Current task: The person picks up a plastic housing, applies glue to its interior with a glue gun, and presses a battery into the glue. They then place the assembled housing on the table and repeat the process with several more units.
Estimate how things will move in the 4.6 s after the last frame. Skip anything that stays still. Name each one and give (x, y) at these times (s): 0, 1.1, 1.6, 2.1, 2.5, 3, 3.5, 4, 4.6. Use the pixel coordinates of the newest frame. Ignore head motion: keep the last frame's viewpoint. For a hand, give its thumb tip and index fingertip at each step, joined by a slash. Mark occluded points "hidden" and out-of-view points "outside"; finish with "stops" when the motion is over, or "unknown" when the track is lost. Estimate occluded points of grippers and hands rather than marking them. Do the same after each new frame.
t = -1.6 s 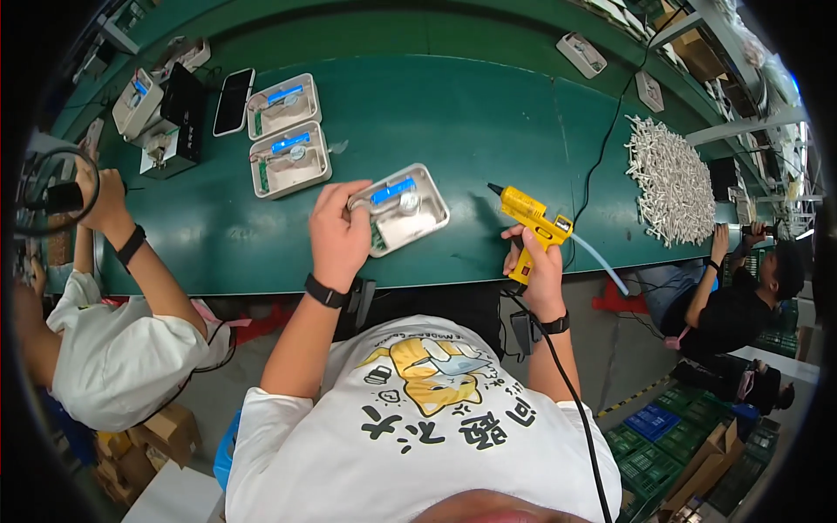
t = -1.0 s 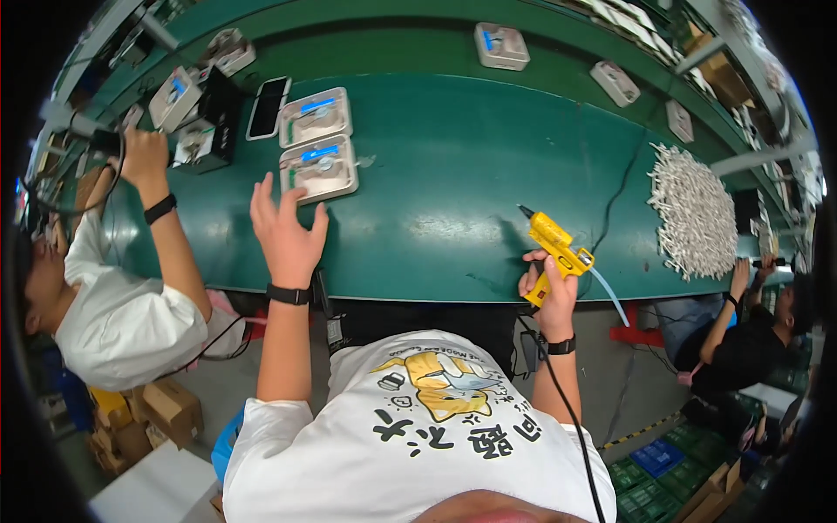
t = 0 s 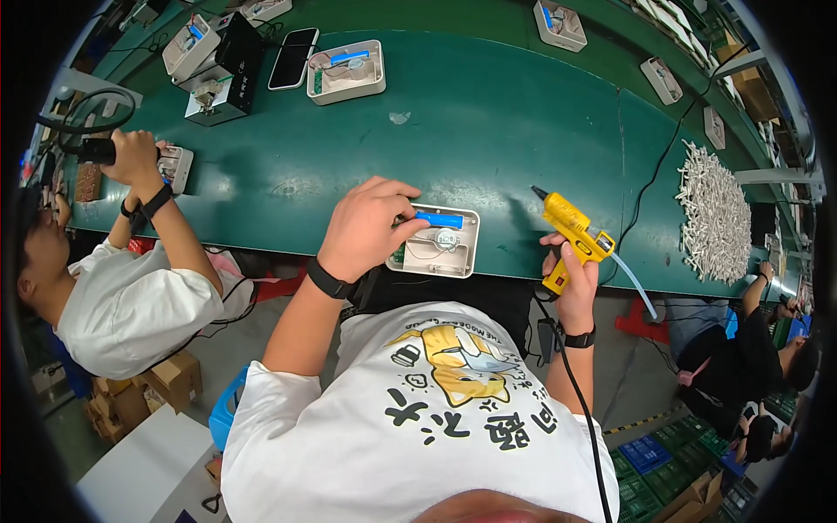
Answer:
yellow hot glue gun: (575, 231) (518, 235) (523, 240) (524, 232) (527, 241) (524, 248) (486, 237) (488, 233) (579, 225)
white plastic housing: (434, 242) (440, 241) (440, 241) (440, 242) (440, 241) (440, 242) (435, 241) (430, 240) (427, 192)
blue cylindrical battery: (438, 220) (432, 199) (445, 217) (444, 220) (444, 218) (443, 218) (435, 216) (430, 217) (426, 174)
left hand: (419, 220)/(401, 217) (420, 215)/(409, 216) (431, 223)/(425, 215) (430, 215)/(428, 207) (430, 217)/(433, 208) (430, 217)/(433, 207) (406, 231)/(434, 203) (407, 232)/(433, 207) (398, 183)/(405, 168)
right hand: (570, 244)/(557, 240) (505, 254)/(504, 253) (513, 256)/(513, 254) (513, 249)/(511, 252) (514, 261)/(515, 260) (512, 267)/(513, 259) (479, 257)/(475, 261) (478, 254)/(476, 259) (573, 238)/(558, 236)

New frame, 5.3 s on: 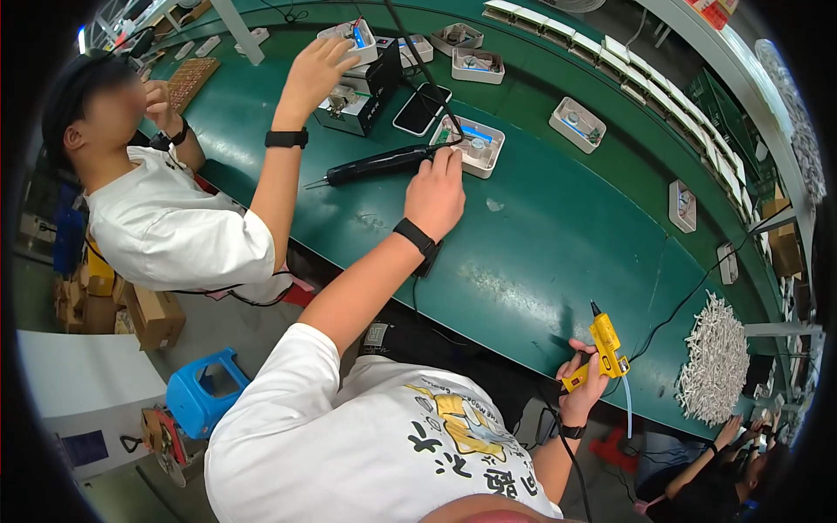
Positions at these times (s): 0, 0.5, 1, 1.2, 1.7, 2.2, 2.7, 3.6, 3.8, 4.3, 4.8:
yellow hot glue gun: (607, 346) (604, 345) (604, 346) (603, 346) (603, 345) (558, 331) (506, 300) (542, 331) (542, 333) (549, 336) (542, 331)
white plastic housing: (468, 145) (482, 215) (480, 279) (479, 280) (481, 281) (486, 303) (486, 303) (486, 303) (486, 303) (486, 303) (483, 309)
blue cylindrical battery: (476, 133) (488, 202) (486, 263) (483, 263) (483, 263) (474, 266) (470, 246) (491, 277) (492, 281) (494, 294) (490, 294)
left hand: (457, 183)/(461, 161) (456, 242)/(456, 234) (463, 268)/(459, 259) (454, 258)/(451, 249) (462, 259)/(453, 256) (458, 255)/(453, 252) (448, 248)/(449, 237) (463, 280)/(468, 277) (465, 282)/(468, 279) (471, 287)/(478, 281) (470, 284)/(479, 277)
right hand: (598, 353)/(589, 347) (596, 353)/(587, 348) (597, 356)/(587, 349) (596, 357)/(587, 351) (595, 355)/(585, 348) (550, 345)/(537, 335) (495, 317)/(490, 334) (529, 342)/(525, 356) (529, 346)/(526, 361) (539, 346)/(531, 334) (530, 344)/(522, 353)

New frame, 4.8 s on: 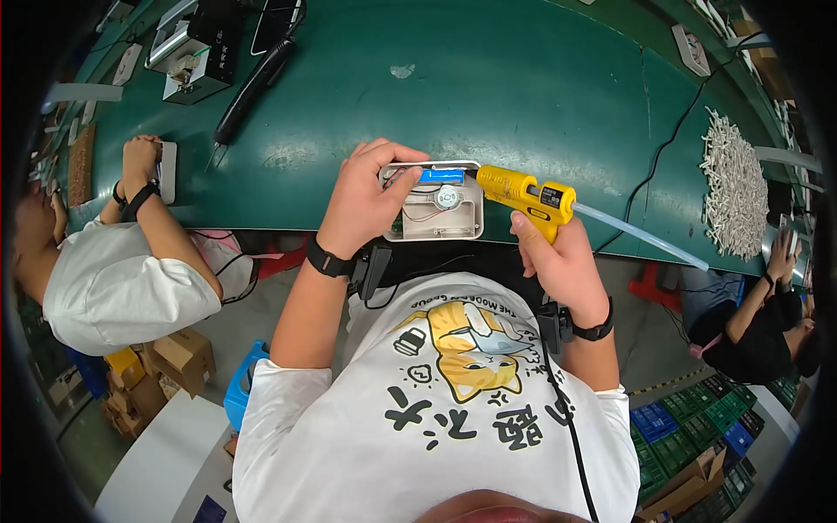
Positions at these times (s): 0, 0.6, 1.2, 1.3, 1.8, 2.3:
yellow hot glue gun: (527, 197) (531, 207) (485, 198) (487, 202) (557, 186) (615, 197)
white plastic housing: (434, 201) (433, 199) (428, 202) (426, 203) (427, 202) (528, 3)
blue cylindrical battery: (441, 177) (442, 177) (437, 178) (435, 178) (432, 179) outside
left hand: (416, 173)/(423, 160) (415, 174)/(421, 164) (398, 198)/(424, 162) (399, 197)/(423, 161) (383, 189)/(399, 164) (475, 61)/(474, 26)
right hand: (516, 219)/(512, 231) (520, 229)/(518, 237) (474, 226)/(477, 237) (478, 223)/(480, 235) (541, 206)/(519, 206) (608, 209)/(595, 201)

